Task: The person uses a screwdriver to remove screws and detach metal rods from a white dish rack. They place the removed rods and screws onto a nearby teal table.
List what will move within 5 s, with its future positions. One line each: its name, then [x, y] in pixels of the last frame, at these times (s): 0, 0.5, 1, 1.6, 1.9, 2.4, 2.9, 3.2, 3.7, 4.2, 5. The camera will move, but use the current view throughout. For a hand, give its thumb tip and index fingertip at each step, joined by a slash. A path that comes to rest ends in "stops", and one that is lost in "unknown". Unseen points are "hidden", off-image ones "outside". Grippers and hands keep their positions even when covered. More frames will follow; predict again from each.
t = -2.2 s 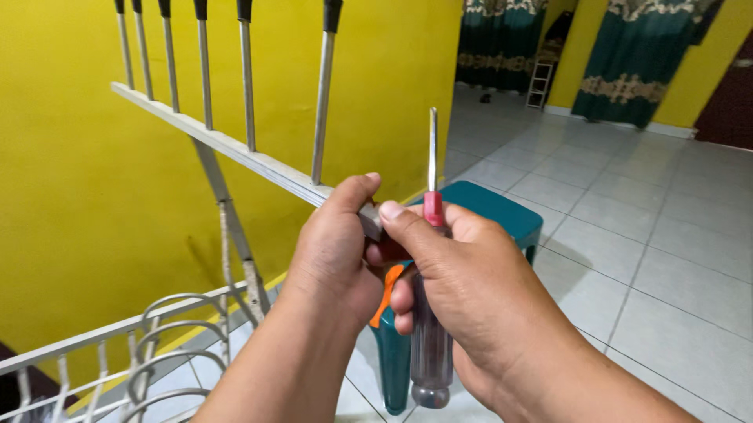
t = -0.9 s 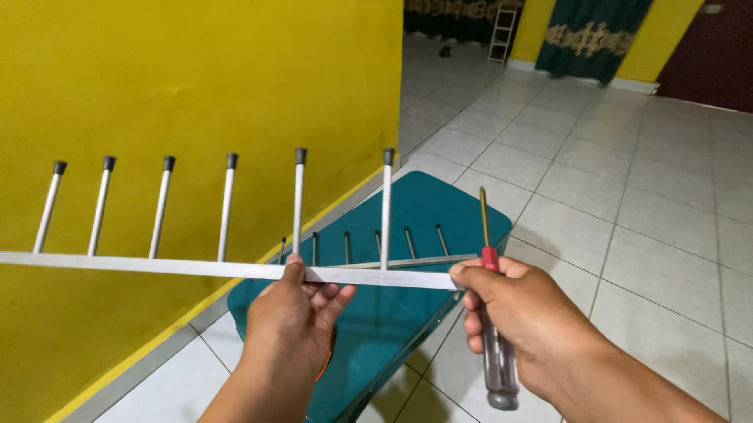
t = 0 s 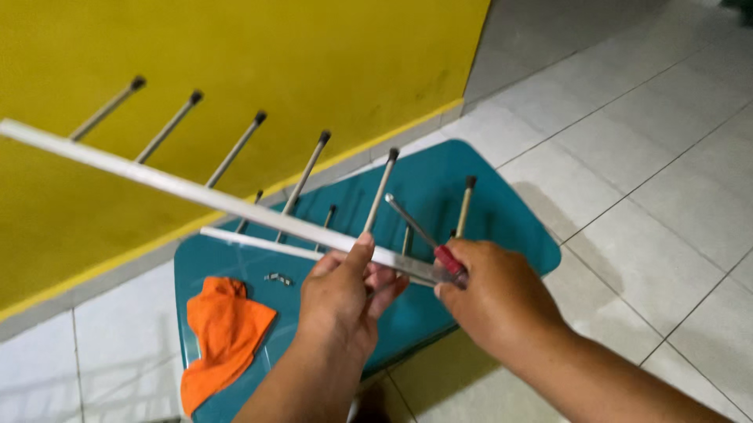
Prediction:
screwdriver with red and clear handle: [449, 261] [466, 252] [464, 264] [470, 276] [469, 278] [468, 270] [434, 260] [408, 271] [321, 330] outside outside
metal bar with six pegs: [247, 209] [303, 247] [325, 259] [334, 264] [333, 267] [336, 262] [349, 253] [343, 253] stops
left hand: [362, 235]/[368, 252] [347, 240]/[349, 250] [360, 251]/[365, 262] [372, 259]/[376, 272] [372, 262]/[375, 275] [371, 264]/[374, 277] [382, 245]/[388, 255] [348, 229]/[369, 243] [211, 268]/[248, 282] outside outside
right hand: [435, 289]/[447, 268] [456, 269]/[460, 254] [456, 278]/[461, 268] [462, 290]/[467, 283] [462, 294]/[469, 285] [461, 285]/[463, 271] [423, 276]/[429, 263] [396, 289]/[398, 267] [310, 371]/[312, 348] outside outside

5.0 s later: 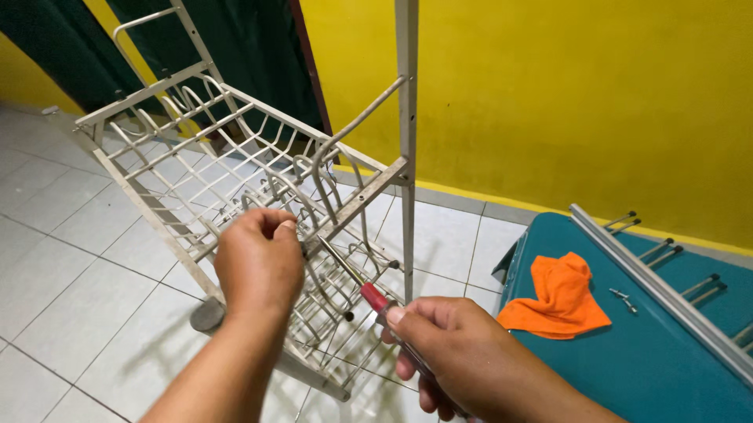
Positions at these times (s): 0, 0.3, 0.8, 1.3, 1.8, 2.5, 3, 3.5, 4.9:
screwdriver with red and clear handle: [386, 310] [369, 337] [353, 331] [355, 328] [355, 321] [359, 317] [359, 321] [361, 316] [365, 317]
left hand: [291, 225]/[296, 230] [295, 265]/[308, 249] [299, 275]/[302, 256] [300, 274]/[304, 256] [300, 275]/[292, 257] stops
right hand: [390, 315]/[394, 349] [377, 346]/[383, 380] [356, 336]/[366, 371] [362, 335]/[367, 367] [361, 328]/[369, 360] [356, 332]/[371, 339] [359, 334]/[373, 344] [362, 328]/[377, 340] [374, 333]/[392, 337]

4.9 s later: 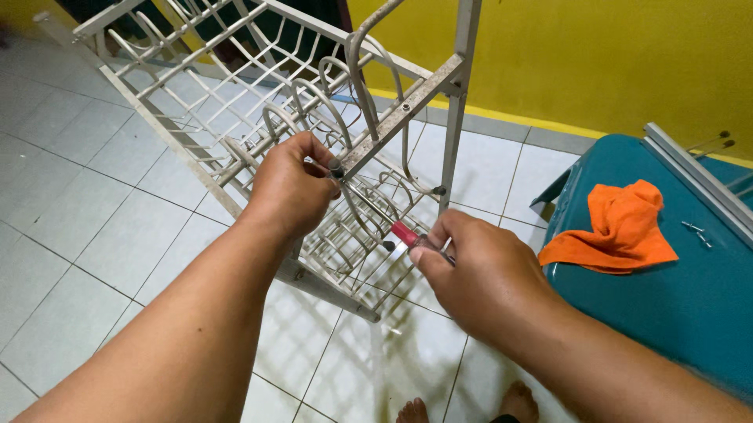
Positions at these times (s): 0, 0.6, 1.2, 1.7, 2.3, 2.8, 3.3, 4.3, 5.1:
screwdriver with red and clear handle: [411, 239] [413, 239] [409, 240] [410, 242] [407, 244] [405, 244] [406, 247] [402, 249] [402, 252]
left hand: [338, 188]/[333, 172] [341, 186]/[335, 170] [350, 209]/[354, 207] [336, 190]/[349, 189] [334, 191]/[344, 189] [340, 187]/[351, 185] [334, 196]/[349, 184] stops
right hand: [421, 255]/[440, 261] [411, 262]/[438, 251] [415, 251]/[433, 259] [409, 264]/[431, 243] [407, 262]/[428, 239] [413, 267]/[428, 254] [410, 254]/[423, 251] [403, 266]/[423, 256] [406, 266]/[416, 258]

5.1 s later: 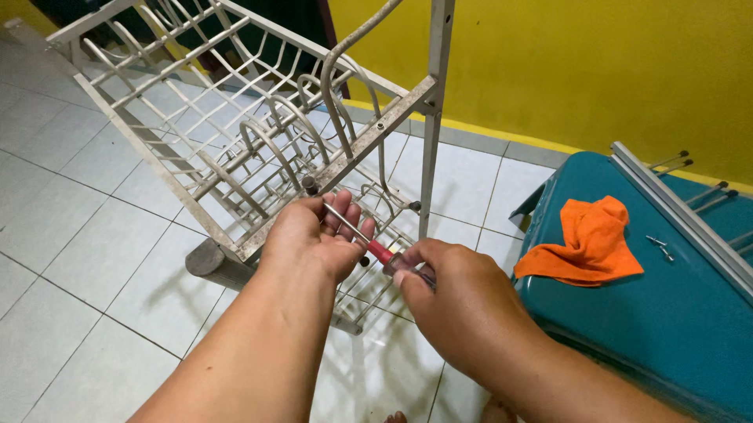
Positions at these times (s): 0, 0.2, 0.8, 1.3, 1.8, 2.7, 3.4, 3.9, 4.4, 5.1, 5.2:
screwdriver with red and clear handle: [389, 260] [390, 259] [394, 257] [389, 261] [391, 263] [429, 258] [443, 291] [421, 271] [418, 262] stops
J-shaped metal hook with black tip: [346, 228] [346, 228] [346, 228] [346, 228] [346, 228] [346, 228] [346, 228] [327, 260] [328, 252] [334, 250] [336, 250]
small dark gray knob: [309, 184] [309, 184] [309, 184] [309, 184] [309, 184] [309, 184] [344, 189] [328, 190] stops
left hand: [324, 202]/[335, 196] [320, 206]/[332, 197] [321, 206]/[335, 195] [325, 203]/[336, 195] [326, 204]/[337, 196] [338, 191]/[335, 191] [352, 196]/[344, 182] [343, 199]/[335, 183] [338, 195]/[325, 181] [344, 195]/[323, 180] [342, 200]/[327, 180]
right hand: [393, 273]/[403, 266] [397, 285]/[410, 264] [395, 282]/[410, 247] [389, 289]/[410, 261] [395, 294]/[412, 266] [422, 284]/[425, 259] [414, 265]/[411, 283] [389, 266]/[389, 272] stops

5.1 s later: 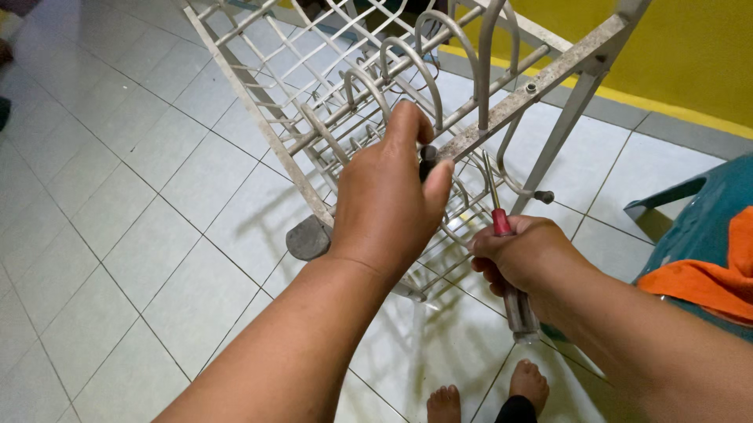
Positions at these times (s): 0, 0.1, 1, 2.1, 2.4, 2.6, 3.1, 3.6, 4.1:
screwdriver with red and clear handle: [507, 247] [508, 247] [513, 244] [521, 234] [531, 225] [524, 239] [516, 235] [515, 224] [505, 225]
J-shaped metal hook with black tip: [448, 230] [451, 231] [442, 226] [448, 224] [461, 215] [442, 236] [442, 245] [438, 242] [432, 242]
small dark gray knob: [428, 155] [432, 155] [412, 151] [422, 155] [422, 155] [420, 155] [414, 155] [424, 155] [422, 157]
left hand: [443, 163]/[421, 144] [441, 168]/[427, 143] [436, 161]/[406, 162] [440, 172]/[413, 164] [439, 172]/[413, 166] [438, 170]/[412, 164] [433, 171]/[410, 163] [432, 175]/[414, 165] [434, 177]/[416, 166]
right hand: [473, 240]/[474, 248] [473, 241]/[475, 247] [477, 238]/[484, 247] [491, 231]/[497, 246] [505, 229]/[510, 238] [495, 238]/[507, 249] [498, 244]/[513, 244] [500, 237]/[515, 231] [496, 241]/[512, 235]

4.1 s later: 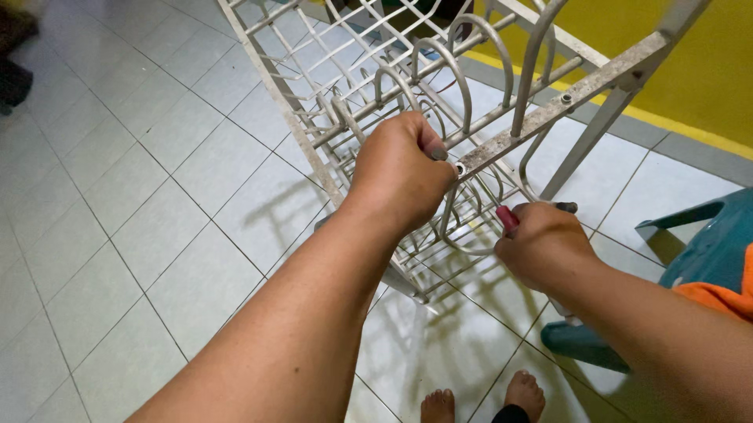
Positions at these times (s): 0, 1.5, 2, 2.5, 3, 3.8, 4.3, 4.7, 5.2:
screwdriver with red and clear handle: [513, 227] [494, 230] [500, 213] [497, 223] [504, 228] [514, 247] [520, 252] [571, 290] outside
J-shaped metal hook with black tip: [446, 236] [453, 216] [464, 214] [468, 217] [487, 210] [534, 206] [515, 197] [539, 236] outside
small dark gray knob: [438, 153] hidden hidden hidden hidden hidden [462, 150] [530, 256] [744, 324]
left hand: [450, 173]/[433, 160] [455, 163]/[437, 179] [459, 169]/[447, 186] [460, 172]/[447, 191] [456, 175]/[446, 192] [476, 173]/[462, 192] [471, 118]/[472, 158] [546, 235]/[548, 260] [749, 310]/[745, 320]
right hand: [504, 242]/[519, 237] [462, 213]/[461, 204] [456, 207]/[462, 203] [462, 214]/[467, 210] [477, 201]/[465, 206] [488, 229]/[475, 232] [490, 226]/[480, 231] [525, 258]/[527, 270] outside

